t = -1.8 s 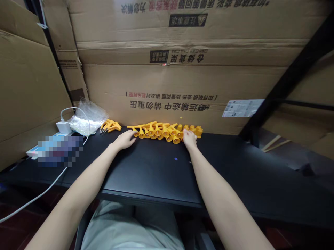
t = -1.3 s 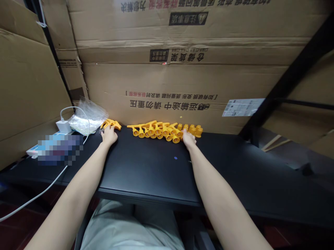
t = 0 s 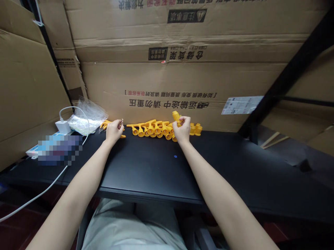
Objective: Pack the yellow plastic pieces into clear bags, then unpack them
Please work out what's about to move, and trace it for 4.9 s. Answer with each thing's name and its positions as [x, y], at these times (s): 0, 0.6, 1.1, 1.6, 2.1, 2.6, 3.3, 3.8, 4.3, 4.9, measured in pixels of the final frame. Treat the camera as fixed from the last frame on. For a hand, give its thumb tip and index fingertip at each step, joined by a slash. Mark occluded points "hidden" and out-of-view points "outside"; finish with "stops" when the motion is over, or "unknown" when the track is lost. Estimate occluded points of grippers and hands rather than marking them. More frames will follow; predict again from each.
yellow T-shaped corkscrew handle: [121, 134] [126, 136] [128, 132] [129, 131] [130, 129] [133, 128] [134, 129] stops
yellow plastic corkscrew sleeve: [177, 118] [156, 124] [143, 135] [142, 135] [144, 132] [147, 131] stops
left hand: [121, 124]/[122, 124] [126, 133]/[127, 128] [126, 134]/[131, 132] [126, 134]/[132, 132] [127, 132]/[132, 129] [133, 130]/[136, 125] [132, 132]/[133, 128] [133, 132]/[134, 128] [134, 132]/[134, 128] [139, 133]/[136, 128]
right hand: [176, 122]/[178, 118] [157, 129]/[156, 122] [147, 139]/[143, 134] [146, 138]/[143, 132] [147, 136]/[144, 130] [150, 134]/[147, 128] [150, 129]/[149, 129] [153, 123]/[150, 135] [152, 125]/[150, 135] [150, 130]/[149, 129]

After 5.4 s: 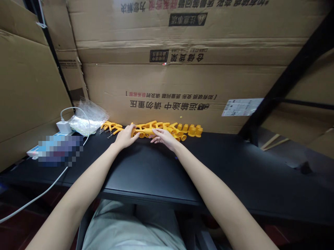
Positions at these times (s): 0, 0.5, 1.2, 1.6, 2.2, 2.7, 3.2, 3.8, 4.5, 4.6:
yellow T-shaped corkscrew handle: [137, 131] [136, 130] [137, 131] [137, 131] [138, 130] [146, 116] hidden hidden hidden hidden
yellow plastic corkscrew sleeve: [149, 131] [148, 130] [149, 130] [149, 130] [150, 130] [151, 123] [145, 130] hidden hidden hidden
left hand: [139, 133]/[137, 129] [138, 133]/[136, 129] [139, 133]/[137, 129] [139, 134]/[137, 130] [140, 136]/[137, 126] [136, 133]/[136, 125] [136, 135]/[137, 128] [137, 142]/[136, 136] [118, 134]/[121, 132] [117, 136]/[120, 134]
right hand: [151, 129]/[150, 132] [152, 130]/[150, 132] [152, 127]/[150, 133] [153, 126]/[150, 133] [154, 126]/[150, 131] [149, 125]/[150, 119] [143, 136]/[143, 125] [188, 131]/[189, 126] [187, 137]/[188, 132] [187, 137]/[186, 133]

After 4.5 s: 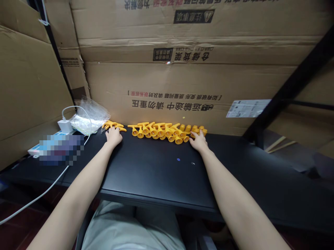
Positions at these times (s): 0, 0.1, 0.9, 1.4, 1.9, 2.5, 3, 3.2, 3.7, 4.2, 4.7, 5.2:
yellow T-shaped corkscrew handle: [121, 128] [121, 128] [123, 129] [124, 131] [123, 132] [127, 126] [132, 130] [132, 130] [132, 130] [137, 131] stops
yellow plastic corkscrew sleeve: [193, 135] [191, 137] [191, 136] [191, 136] [191, 136] [195, 126] [163, 124] [154, 131] stops
left hand: [119, 133]/[122, 131] [118, 135]/[121, 134] [121, 130]/[120, 128] [122, 128]/[120, 128] [124, 130]/[123, 130] [128, 128]/[127, 126] [132, 132]/[132, 130] [132, 132]/[132, 129] [131, 132]/[132, 130] [138, 134]/[138, 130] stops
right hand: [189, 138]/[190, 132] [189, 137]/[189, 134] [189, 136]/[190, 133] [189, 137]/[190, 133] [189, 137]/[189, 133] [193, 130]/[192, 127] [165, 127]/[168, 122] [158, 136]/[160, 130] [158, 136]/[159, 130] [157, 136]/[158, 130] [157, 128]/[158, 135] [159, 126]/[159, 139]

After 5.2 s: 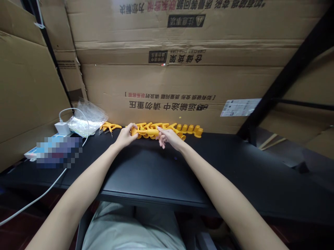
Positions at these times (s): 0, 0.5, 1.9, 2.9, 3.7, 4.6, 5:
yellow T-shaped corkscrew handle: [135, 131] [134, 131] [134, 132] hidden [132, 126] [128, 127] [128, 127]
yellow plastic corkscrew sleeve: [152, 132] [150, 131] [149, 132] hidden [136, 127] [132, 131] [132, 131]
left hand: [137, 134]/[136, 130] [137, 134]/[136, 130] [138, 135]/[135, 130] [118, 134]/[117, 128] [120, 135]/[118, 129] stops
right hand: [156, 127]/[157, 139] [155, 129]/[156, 133] [153, 132]/[152, 130] unknown

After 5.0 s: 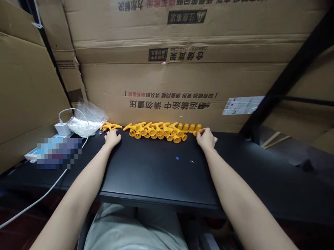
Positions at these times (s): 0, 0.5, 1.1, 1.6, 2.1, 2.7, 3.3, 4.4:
yellow T-shaped corkscrew handle: [116, 126] [117, 127] [119, 128] [125, 135] [117, 125] [129, 127] [135, 131] [139, 133]
yellow plastic corkscrew sleeve: [199, 133] [199, 133] [198, 133] [197, 133] [199, 131] [180, 124] [155, 132] [153, 133]
left hand: [119, 135]/[119, 131] [117, 130]/[120, 129] [124, 125]/[122, 132] [129, 136]/[126, 138] [118, 125]/[119, 127] [127, 130]/[129, 128] [134, 133]/[135, 132] [136, 135]/[138, 136]
right hand: [198, 133]/[200, 130] [196, 135]/[200, 132] [193, 136]/[196, 136] [193, 136]/[195, 135] [195, 133]/[196, 132] [181, 127]/[180, 122] [156, 135]/[155, 129] [155, 136]/[154, 131]

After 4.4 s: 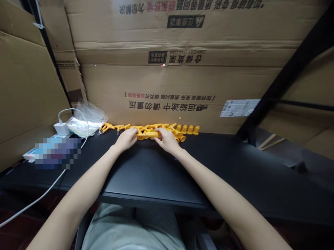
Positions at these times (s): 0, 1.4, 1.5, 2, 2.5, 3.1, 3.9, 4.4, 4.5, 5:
yellow plastic corkscrew sleeve: [152, 134] [152, 127] [152, 129] [150, 133] [150, 133] [149, 134] [147, 134] [148, 133] [148, 133] [150, 131]
left hand: [135, 136]/[137, 136] [137, 131]/[137, 128] [138, 132]/[138, 129] [135, 135]/[135, 131] stops
right hand: [154, 137]/[153, 132] [154, 126]/[152, 126] [155, 126]/[153, 132] [152, 132]/[153, 134] [151, 136]/[153, 132] [153, 132]/[154, 137] [151, 132]/[152, 133] [152, 131]/[153, 133] stops

